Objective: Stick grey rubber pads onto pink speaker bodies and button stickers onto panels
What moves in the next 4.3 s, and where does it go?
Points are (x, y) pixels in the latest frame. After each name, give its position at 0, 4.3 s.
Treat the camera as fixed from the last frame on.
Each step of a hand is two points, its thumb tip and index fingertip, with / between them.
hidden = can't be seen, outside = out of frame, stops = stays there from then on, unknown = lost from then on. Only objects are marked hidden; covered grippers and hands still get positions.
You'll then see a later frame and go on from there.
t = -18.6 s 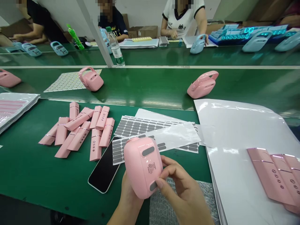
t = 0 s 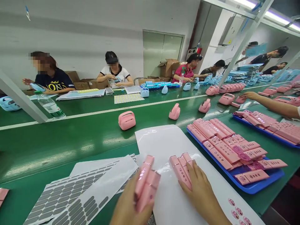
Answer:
left hand: (144, 197)/(137, 169) (4, 170)/outside

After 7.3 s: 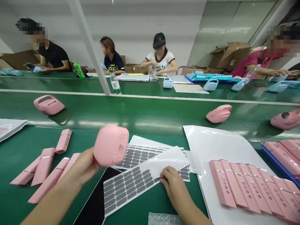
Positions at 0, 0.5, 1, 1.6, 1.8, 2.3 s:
pink speaker body: (112, 145) (124, 180) (130, 193) (135, 194) (135, 195) (134, 192)
grey rubber pad: hidden hidden (153, 170) (134, 193) (134, 193) (136, 184)
grey rubber pad: hidden hidden (161, 152) (150, 159) (151, 159) (152, 155)
sheet of grey rubber pads: (143, 178) (148, 172) (139, 174) stops
left hand: (107, 147)/(110, 147) (124, 175)/(126, 166) (128, 175)/(131, 185) (130, 178)/(137, 178) (131, 178)/(136, 179) (130, 179)/(134, 181)
right hand: (165, 177)/(160, 182) (151, 173)/(150, 157) (154, 165)/(164, 156) (138, 182)/(156, 165) (138, 181)/(157, 165) (146, 175)/(157, 162)

